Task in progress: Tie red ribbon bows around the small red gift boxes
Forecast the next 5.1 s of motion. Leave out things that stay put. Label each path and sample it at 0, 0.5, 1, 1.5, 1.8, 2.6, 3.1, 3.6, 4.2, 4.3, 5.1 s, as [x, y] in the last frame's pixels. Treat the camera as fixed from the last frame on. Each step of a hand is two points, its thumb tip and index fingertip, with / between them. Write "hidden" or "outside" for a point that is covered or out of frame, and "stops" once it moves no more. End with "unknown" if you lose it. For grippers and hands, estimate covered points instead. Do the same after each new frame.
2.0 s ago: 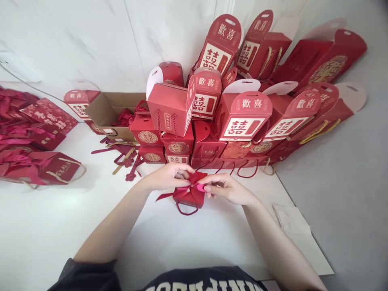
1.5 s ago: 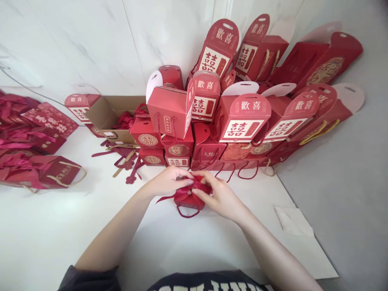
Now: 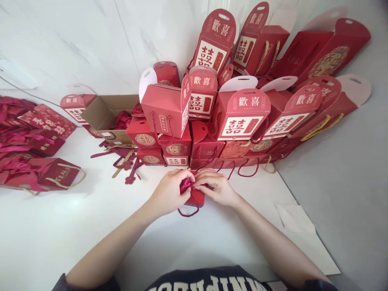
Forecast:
left hand: [187, 189]/[193, 184] [187, 186]/[190, 187] [186, 185]/[186, 187] [179, 178]/[171, 187] [185, 182]/[184, 186] [174, 187]/[183, 187] [176, 187]/[178, 182] [182, 190]/[179, 191] [185, 188]/[178, 196] [185, 188]/[178, 196] [183, 185]/[179, 195]
right hand: [197, 188]/[193, 188] [200, 184]/[195, 183] [194, 186]/[192, 185] [197, 187]/[195, 187] [196, 187]/[196, 187] [204, 186]/[202, 182] [199, 186]/[200, 185] [198, 183]/[198, 189] [201, 183]/[202, 192] stops

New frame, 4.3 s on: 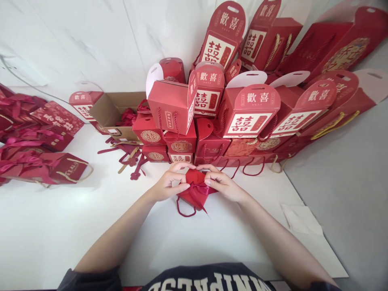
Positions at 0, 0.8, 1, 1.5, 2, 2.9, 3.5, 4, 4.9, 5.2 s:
small red gift box: [194, 189] [192, 190] [189, 188] [193, 188] [191, 190] [193, 190] [195, 189] [196, 188] [195, 179] [196, 183]
red satin ribbon: [196, 187] [194, 185] [190, 185] [195, 183] [194, 183] [195, 188] [196, 186] [197, 186] [195, 178] [196, 180]
left hand: [189, 185]/[182, 192] [188, 181]/[183, 192] [190, 179]/[183, 190] [192, 177]/[182, 186] [187, 183]/[184, 187] [192, 192]/[181, 191] [192, 191]/[185, 188] [192, 191]/[186, 188] [186, 189]/[187, 176] [189, 181]/[186, 176]
right hand: [205, 180]/[206, 189] [202, 189]/[205, 190] [186, 206]/[194, 198] [208, 206]/[210, 211] [201, 178]/[187, 179] [201, 184]/[199, 187] [205, 184]/[208, 188] [209, 182]/[213, 188] [206, 175]/[210, 181] [204, 175]/[207, 181]

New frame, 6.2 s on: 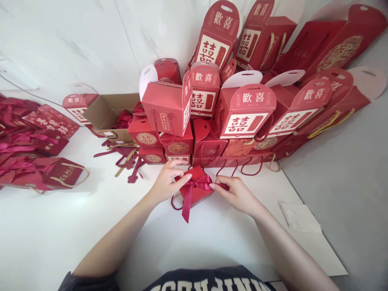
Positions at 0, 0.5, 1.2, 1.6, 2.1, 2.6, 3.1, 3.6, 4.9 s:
left hand: [190, 175]/[182, 186] [190, 174]/[183, 186] [199, 187]/[187, 185] [199, 189]/[188, 186] [198, 196]/[187, 186] [189, 195]/[169, 205] [185, 205]/[172, 210] [184, 190]/[182, 181] [185, 185]/[172, 187]
right hand: [212, 185]/[221, 193] [212, 190]/[221, 206] [225, 176]/[220, 181] [205, 184]/[207, 188] [202, 182]/[211, 183] [203, 182]/[208, 189] [202, 184]/[213, 189] [204, 180]/[206, 184] [202, 179]/[206, 185]

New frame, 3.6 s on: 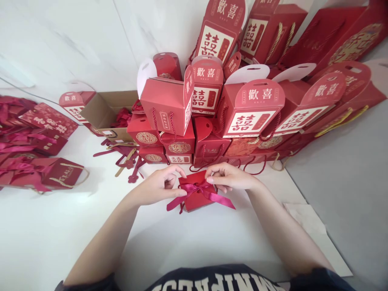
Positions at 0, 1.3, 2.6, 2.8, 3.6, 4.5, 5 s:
left hand: [185, 192]/[184, 182] [186, 186]/[173, 187] [194, 180]/[176, 183] [196, 183]/[177, 184] [197, 185]/[177, 185] [187, 176]/[171, 182] [192, 179]/[175, 182]
right hand: [206, 181]/[208, 185] [205, 180]/[208, 185] [221, 211]/[227, 216] [218, 181]/[218, 184] [198, 179]/[206, 179] [169, 211]/[169, 197] [195, 233]/[184, 216]

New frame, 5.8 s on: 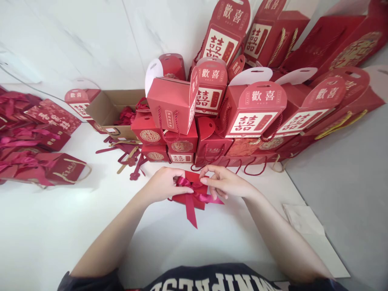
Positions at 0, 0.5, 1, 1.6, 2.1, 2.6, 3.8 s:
red satin ribbon: [193, 188] [190, 187] [191, 186] [192, 184] [191, 184] [194, 189] [182, 193]
left hand: [194, 191]/[177, 187] [189, 197]/[173, 188] [188, 196]/[171, 185] [188, 181]/[169, 179] [189, 178]/[171, 179] [195, 185]/[176, 184] [189, 177]/[178, 182]
right hand: [201, 180]/[201, 181] [201, 186]/[205, 192] [203, 184]/[208, 189] [205, 179]/[203, 179] [206, 196]/[216, 207] [209, 204]/[209, 207] [190, 212]/[184, 188]

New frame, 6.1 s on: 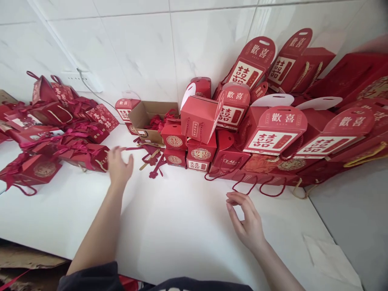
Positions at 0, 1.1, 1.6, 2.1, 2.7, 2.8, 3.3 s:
red satin ribbon: hidden hidden [150, 116] [168, 130] [220, 168] [221, 166] [233, 172]
left hand: [134, 153]/[129, 147] [148, 135]/[144, 127] [152, 116]/[150, 111] unknown
right hand: [231, 206]/[228, 197] [229, 204]/[225, 197] [232, 202]/[227, 196] [227, 200]/[221, 195] [230, 166]/[223, 164] [232, 165]/[226, 159] [262, 152]/[253, 150]

